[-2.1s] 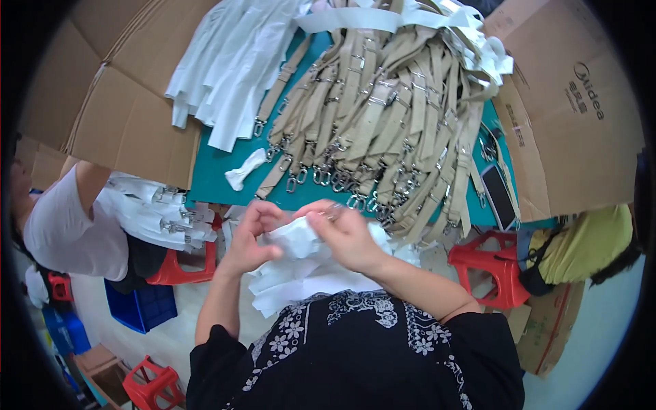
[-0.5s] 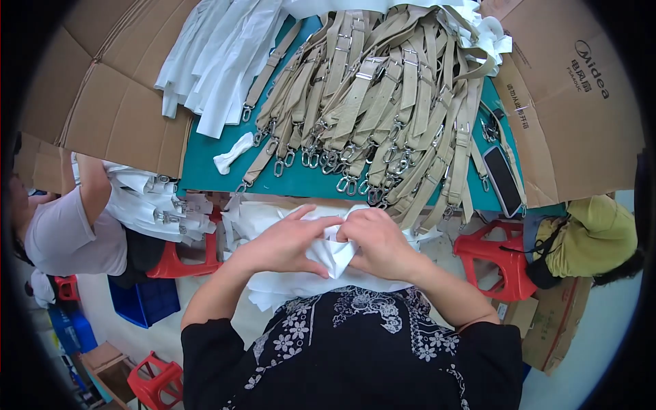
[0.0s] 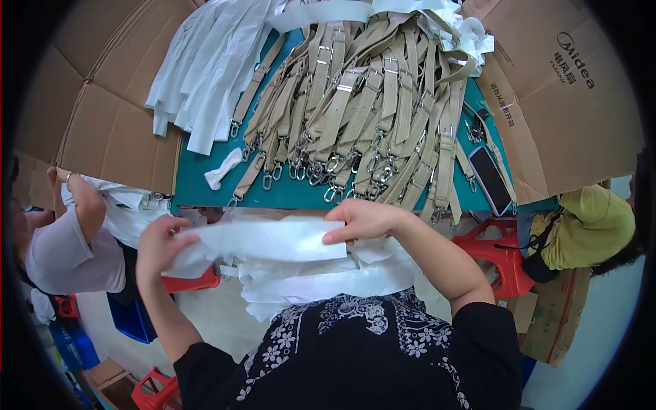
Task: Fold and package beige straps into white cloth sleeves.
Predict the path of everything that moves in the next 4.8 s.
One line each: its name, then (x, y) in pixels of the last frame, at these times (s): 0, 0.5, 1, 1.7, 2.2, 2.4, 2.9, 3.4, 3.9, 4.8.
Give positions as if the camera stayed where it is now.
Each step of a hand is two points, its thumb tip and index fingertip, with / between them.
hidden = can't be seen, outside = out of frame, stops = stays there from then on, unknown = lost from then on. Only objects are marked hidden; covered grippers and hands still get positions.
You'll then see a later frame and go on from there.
white cloth sleeve: (261, 240) (329, 233) (310, 212) (324, 227) (318, 219) (313, 217) (312, 213) (306, 219) (267, 246) (286, 218)
beige strap with metal clasps: (341, 97) (336, 104) (365, 113) (357, 127) (347, 127) (346, 127) (344, 126) (345, 125) (310, 154) (343, 131)
left hand: (190, 239)/(182, 225) (322, 238)/(321, 234) (311, 221)/(306, 221) (316, 239)/(311, 233) (310, 213)/(320, 212) (307, 213)/(313, 207) (307, 225)/(302, 203) (299, 202)/(310, 210) (259, 233)/(266, 239) (281, 200)/(287, 207)
right hand: (326, 244)/(335, 243) (333, 188)/(333, 173) (362, 97)/(351, 103) (358, 128)/(346, 118) (337, 146)/(336, 132) (335, 146)/(333, 136) (331, 149)/(331, 143) (328, 163)/(325, 155) (323, 127)/(310, 132) (408, 33)/(408, 52)

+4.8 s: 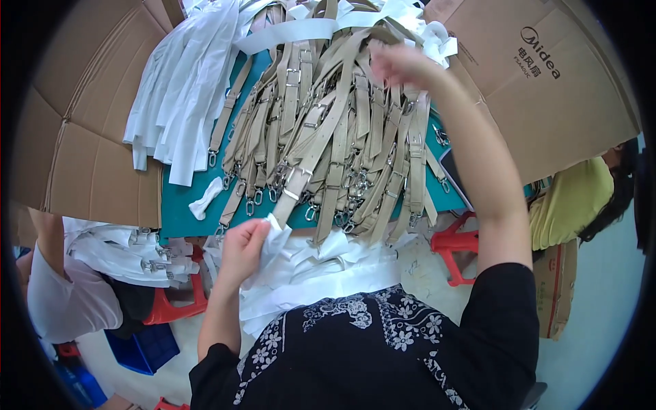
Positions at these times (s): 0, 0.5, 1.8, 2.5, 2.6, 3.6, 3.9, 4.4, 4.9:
white cloth sleeve: (273, 242) (278, 255) (266, 244) (242, 255) (243, 256) (248, 256) (241, 256) (240, 240) (258, 243)
beige strap with metal clasps: (316, 149) (314, 164) (275, 154) (285, 159) (283, 165) (269, 190) (260, 188) (225, 215) (287, 209)
left hand: (265, 225)/(272, 230) (263, 251)/(268, 253) (249, 237)/(257, 235) (222, 244)/(230, 247) (220, 245)/(228, 247) (225, 238)/(231, 244) (216, 245)/(223, 246) (212, 228)/(221, 226) (233, 268)/(231, 252)
right hand: (372, 48)/(374, 66) (299, 182)/(295, 183) (274, 196)/(271, 198) (248, 181)/(237, 188) (238, 200)/(228, 204) (228, 237)/(211, 221) (291, 113)/(270, 122) (214, 214)/(205, 198) (276, 225)/(263, 208)

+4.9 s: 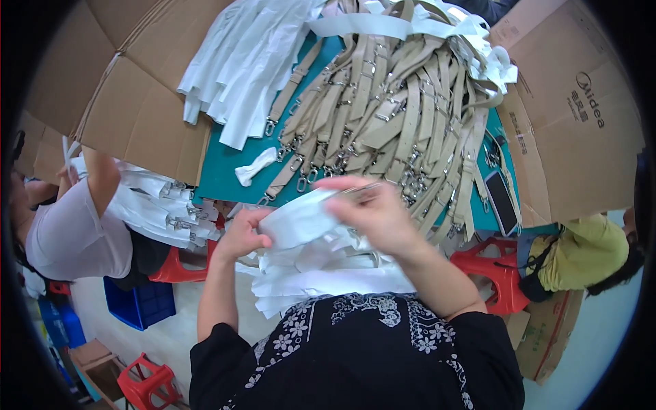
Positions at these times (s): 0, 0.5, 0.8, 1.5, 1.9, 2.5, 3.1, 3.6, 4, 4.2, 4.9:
white cloth sleeve: (299, 221) (385, 288) (354, 284) stops
white cloth sleeve: hidden (368, 244) (366, 239) (369, 239) (321, 229) (317, 250) (289, 277) (289, 287) (303, 251) (332, 238) (344, 246)
beige strap with metal clasps: hidden (387, 167) (387, 167) (387, 167) (387, 164) (397, 166) (408, 170) (400, 170) (402, 175) (425, 180) (416, 180)
left hand: (273, 241)/(272, 225) (312, 283)/(308, 277) (376, 270)/(381, 264) (365, 237)/(368, 233) (326, 205)/(326, 199) (320, 226)/(317, 215) (249, 214)/(232, 221) (265, 306)/(283, 298) (295, 263)/(295, 257) (331, 255)/(331, 247) (341, 250)/(343, 241)
right hand: (340, 205)/(328, 185) (490, 278)/(492, 272) (454, 257)/(455, 253) (395, 229)/(398, 220) (373, 204)/(386, 208) (377, 213)/(367, 210) (383, 205)/(377, 208) (377, 208)/(372, 209) (384, 228)/(371, 216) (414, 206)/(393, 191) (409, 191)/(392, 184)

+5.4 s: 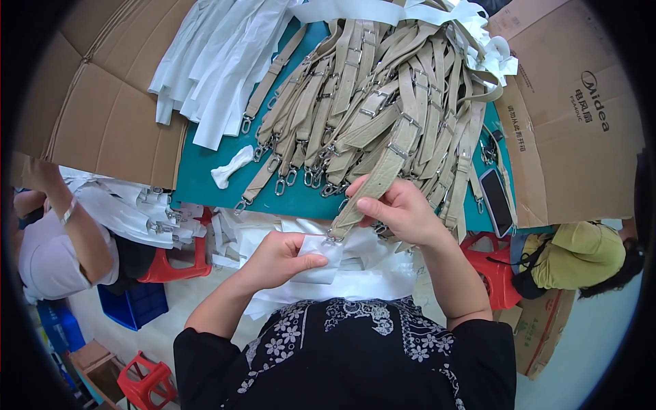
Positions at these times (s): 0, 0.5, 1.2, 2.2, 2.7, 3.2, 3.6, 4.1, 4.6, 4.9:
white cloth sleeve: (320, 256) (317, 254) (301, 254) (317, 249) (306, 236) (314, 232) (360, 155) (290, 162) (317, 208) (280, 213)
beige strap with metal clasps: (393, 159) (369, 159) (349, 166) (371, 171) (347, 152) (366, 151) (456, 64) (462, 56) (384, 133) (348, 145)
left hand: (326, 261)/(329, 251) (320, 226)/(320, 241) (295, 223)/(309, 223) (306, 229)/(305, 226) (295, 202)/(293, 207) (317, 196)/(312, 200) (279, 200)/(335, 206) (145, 277)/(136, 268) (316, 204)/(322, 186) (281, 215)/(279, 206)
right hand: (360, 203)/(351, 193) (327, 221)/(319, 213) (322, 227)/(311, 216) (349, 226)/(344, 213) (335, 183)/(332, 189) (339, 192)/(335, 182) (454, 81)/(421, 68) (484, 97)/(479, 83) (337, 192)/(338, 164) (376, 107)/(362, 105)

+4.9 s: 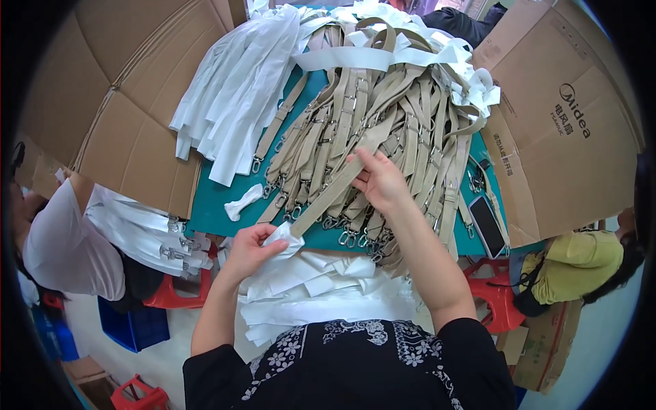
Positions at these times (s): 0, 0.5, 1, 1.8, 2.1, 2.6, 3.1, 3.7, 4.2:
white cloth sleeve: (284, 244) (273, 272) (270, 270) (267, 275) (270, 275) (268, 272) (291, 264) (377, 313) (344, 312)
beige strap with metal clasps: (340, 184) (311, 183) (315, 200) (303, 227) (303, 229) (274, 243) (308, 236) hidden hidden
white cloth sleeve: hidden hidden hidden hidden hidden hidden hidden (311, 290) (282, 271)
left hand: (284, 247)/(282, 240) (259, 265)/(265, 264) (253, 257)/(261, 254) (248, 251)/(257, 250) (250, 256)/(256, 255) (250, 254)/(258, 251) (267, 276)/(271, 263) (269, 286)/(277, 298) (251, 277)/(248, 283)
right hand: (362, 151)/(351, 149) (283, 218)/(282, 214) (316, 192)/(305, 191) (263, 264)/(260, 239) (331, 188)/(303, 180) (264, 254)/(258, 234) (313, 237)/(303, 239) (481, 289)/(475, 291) (427, 251)/(429, 240)

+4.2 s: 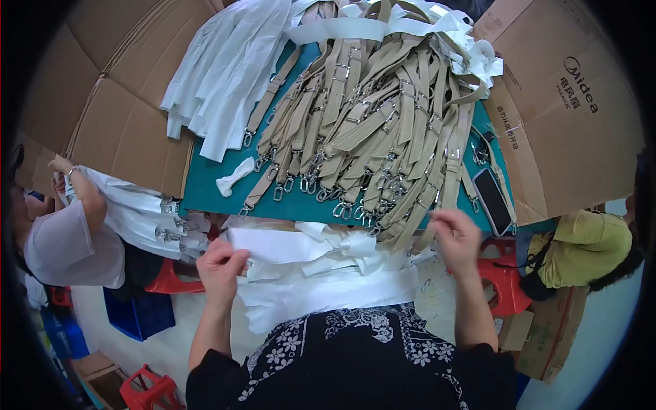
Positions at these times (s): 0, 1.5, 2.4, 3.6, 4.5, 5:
white cloth sleeve: (277, 245) hidden (331, 251) (334, 212) (271, 210) (279, 202)
beige strap with metal clasps: (407, 113) (404, 98) (401, 134) (365, 129) (318, 142) (327, 139)
right hand: (434, 226)/(435, 214) (400, 109)/(419, 108) (405, 137)/(386, 136) (352, 156)/(334, 160) (331, 138)/(318, 145) (314, 159)/(307, 158)

